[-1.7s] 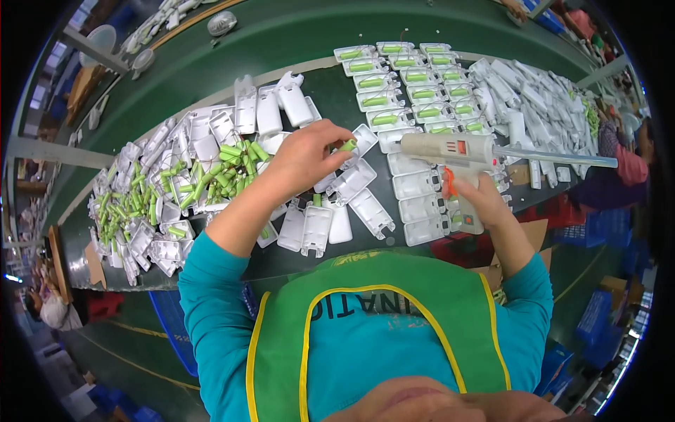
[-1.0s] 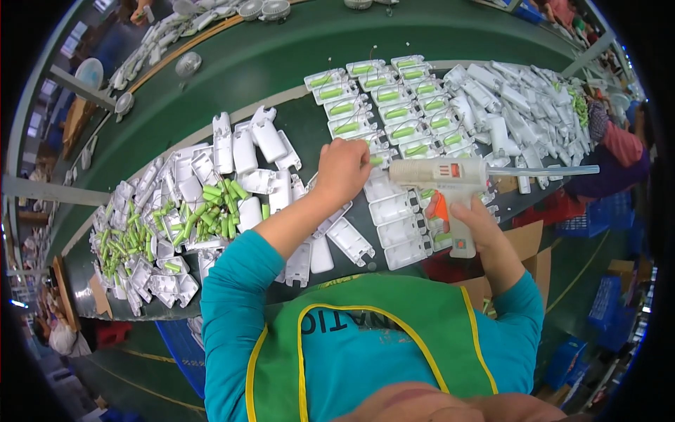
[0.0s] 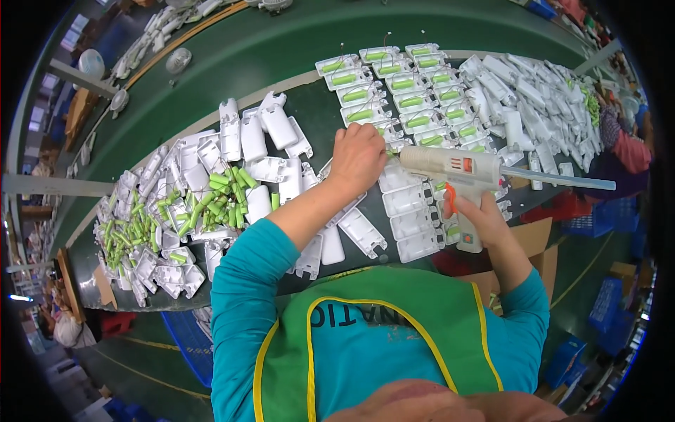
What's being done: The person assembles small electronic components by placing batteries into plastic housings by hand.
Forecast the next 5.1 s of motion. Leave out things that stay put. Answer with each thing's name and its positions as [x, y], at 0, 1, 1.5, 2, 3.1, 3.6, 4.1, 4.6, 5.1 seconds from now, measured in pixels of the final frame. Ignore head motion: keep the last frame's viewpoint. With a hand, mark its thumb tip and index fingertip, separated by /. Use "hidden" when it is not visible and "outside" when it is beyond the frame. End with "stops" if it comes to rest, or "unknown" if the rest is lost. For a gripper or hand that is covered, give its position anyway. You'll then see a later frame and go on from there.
white hot glue gun: [464, 174] [482, 185] [461, 199] [467, 198] [474, 199] [476, 201] [475, 194] [483, 202] [490, 204]
green battery: hidden hidden [272, 188] [390, 183] [401, 174] [403, 172] [404, 172] [398, 175] [398, 175]
left hand: [382, 157]/[380, 153] [269, 201]/[276, 187] [268, 193]/[263, 182] [386, 188]/[381, 179] [395, 177]/[389, 174] [398, 175]/[392, 170] [398, 174]/[393, 170] [374, 182]/[375, 170] [245, 178]/[251, 171]
right hand: [456, 201]/[448, 193] [483, 214]/[463, 191] [457, 226]/[448, 211] [457, 230]/[454, 213] [467, 227]/[456, 212] [468, 227]/[458, 213] [464, 222]/[457, 211] [480, 233]/[466, 210] [485, 239]/[471, 216]

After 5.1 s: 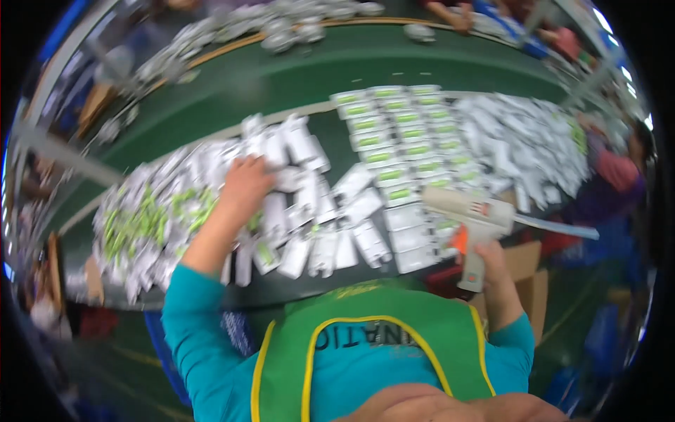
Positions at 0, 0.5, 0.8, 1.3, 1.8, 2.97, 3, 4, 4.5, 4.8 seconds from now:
white hot glue gun: [480, 215] [473, 226] [467, 231] [461, 237] [468, 242] [466, 243] [466, 243] [472, 235] [494, 231] [500, 237]
green battery: hidden [303, 194] [357, 233] [376, 217] [403, 215] [400, 220] [400, 220] [402, 213] stops
left hand: [261, 187]/[267, 182] [302, 199]/[305, 172] [355, 236]/[358, 223] [374, 223]/[371, 213] [396, 221]/[394, 213] [392, 224]/[389, 220] [392, 224]/[389, 220] [395, 218]/[390, 213] [409, 269]/[410, 256] [406, 250]/[404, 244]
right hand: [477, 245]/[463, 229] [470, 252]/[457, 235] [464, 257]/[453, 243] [453, 265]/[447, 249] [461, 271]/[453, 246] [462, 270]/[454, 250] [461, 270]/[453, 249] [467, 263]/[456, 245] [492, 255]/[474, 239] [498, 261]/[480, 243]

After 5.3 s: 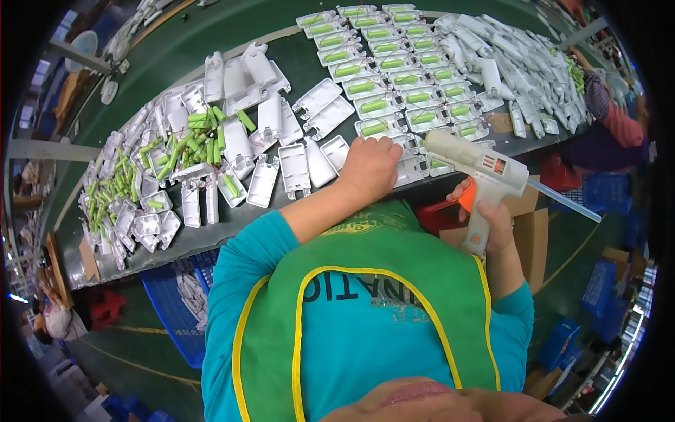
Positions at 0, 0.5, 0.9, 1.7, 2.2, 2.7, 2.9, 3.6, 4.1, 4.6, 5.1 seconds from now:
white hot glue gun: [487, 170] [457, 175] [458, 172] [466, 164] [474, 165] [482, 175] [485, 180] [465, 176] [467, 179] [484, 176] [493, 163]
green battery: hidden hidden hidden hidden [226, 105] [366, 142] [393, 152] stops
left hand: [390, 167]/[389, 160] [346, 181]/[347, 168] [342, 177]/[339, 159] [239, 116]/[247, 112] [215, 109]/[212, 100] [356, 149]/[356, 139] [382, 160]/[382, 151] [382, 154]/[380, 150] [384, 155]/[380, 151] [318, 164]/[321, 156] [226, 190]/[235, 180]
right hand: [485, 202]/[467, 181] [453, 207]/[442, 190] [448, 205]/[444, 191] [463, 198]/[450, 175] [470, 198]/[457, 177] [475, 204]/[462, 184] [478, 210]/[466, 190] [460, 206]/[449, 190] [457, 208]/[450, 194] [482, 208]/[465, 183] [489, 195]/[472, 167]

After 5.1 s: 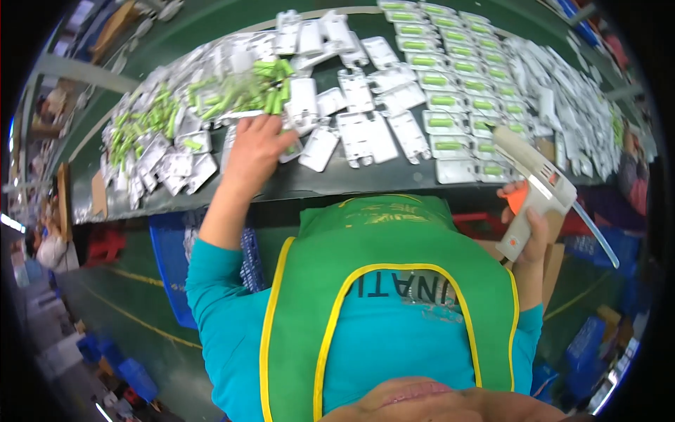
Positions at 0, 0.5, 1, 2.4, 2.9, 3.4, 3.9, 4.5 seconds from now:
white hot glue gun: [541, 181] [514, 208] [510, 213] [519, 218] [517, 210] [523, 216] [523, 183] [517, 171]
green battery: [290, 148] [352, 146] [408, 167] [456, 170] stops
white plastic housing: [355, 138] [355, 138] [355, 138] [355, 138] [355, 138] [355, 138] [371, 141] [370, 152]
left hand: [277, 145]/[290, 137] [339, 138]/[343, 132] [389, 170]/[400, 164] [445, 175]/[446, 165] [449, 174]/[445, 166] [443, 176]/[448, 159] [376, 165]/[371, 139] [348, 132]/[341, 119]
right hand: [533, 209]/[521, 180] [506, 240]/[498, 216] [494, 241]/[495, 218] [509, 245]/[501, 223] [503, 235]/[497, 218] [511, 241]/[504, 223] [520, 210]/[506, 189] [513, 196]/[500, 176]

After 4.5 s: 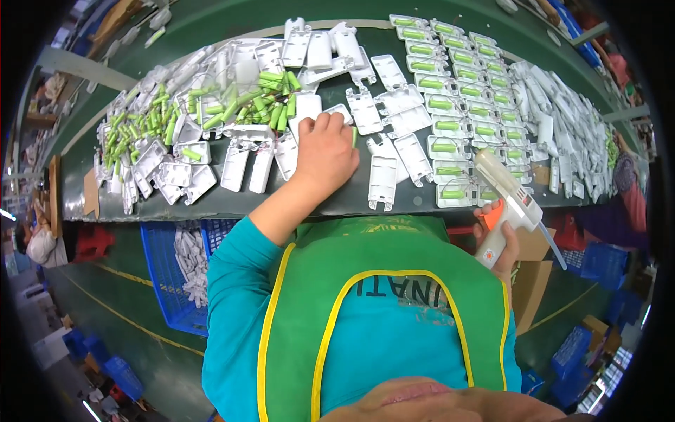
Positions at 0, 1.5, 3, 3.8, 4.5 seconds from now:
white hot glue gun: [514, 199] [512, 178] [505, 175] [502, 172] [505, 179]
white plastic housing: hidden [340, 32] [370, 38] [376, 24] [372, 29]
white plastic housing: hidden [349, 70] [380, 63] [381, 36] [366, 42]
left hand: [352, 151]/[346, 137] [324, 81]/[338, 62] [359, 72]/[361, 67] [368, 53]/[368, 46] [398, 67]/[397, 63]
right hand: [508, 224]/[497, 203] [509, 209]/[495, 186] [500, 203]/[487, 181] [499, 203]/[484, 179] [499, 209]/[484, 185]

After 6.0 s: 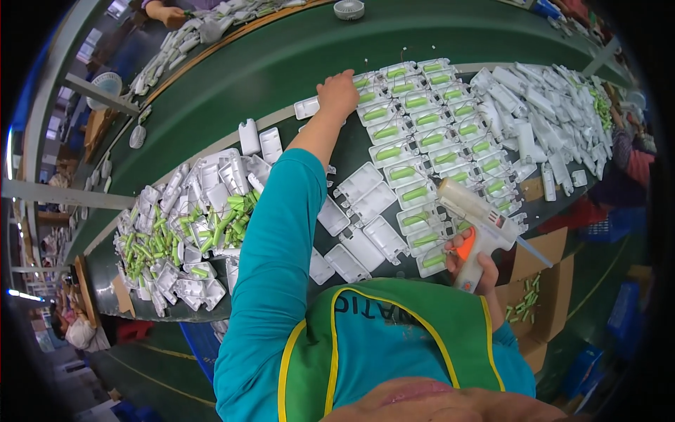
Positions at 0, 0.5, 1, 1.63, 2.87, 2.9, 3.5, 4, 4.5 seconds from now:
white plastic housing: [310, 107] [307, 109] [314, 106] [314, 106] [314, 106] [314, 106] [314, 106] [325, 100] [325, 105]
white plastic housing: [359, 184] [359, 184] [366, 179] [355, 169] hidden hidden [342, 133] [339, 137] [339, 137]
white plastic housing: [372, 203] [372, 203] [372, 203] [366, 206] [360, 166] [360, 165] [351, 150] [347, 156] [347, 156]
left hand: [348, 89]/[350, 76] [340, 93]/[340, 89] [356, 183]/[369, 183] [354, 195]/[357, 197] [340, 189]/[345, 177] [340, 186]/[344, 174] [332, 149]/[330, 145] [307, 112]/[309, 103] [311, 125]/[316, 117]

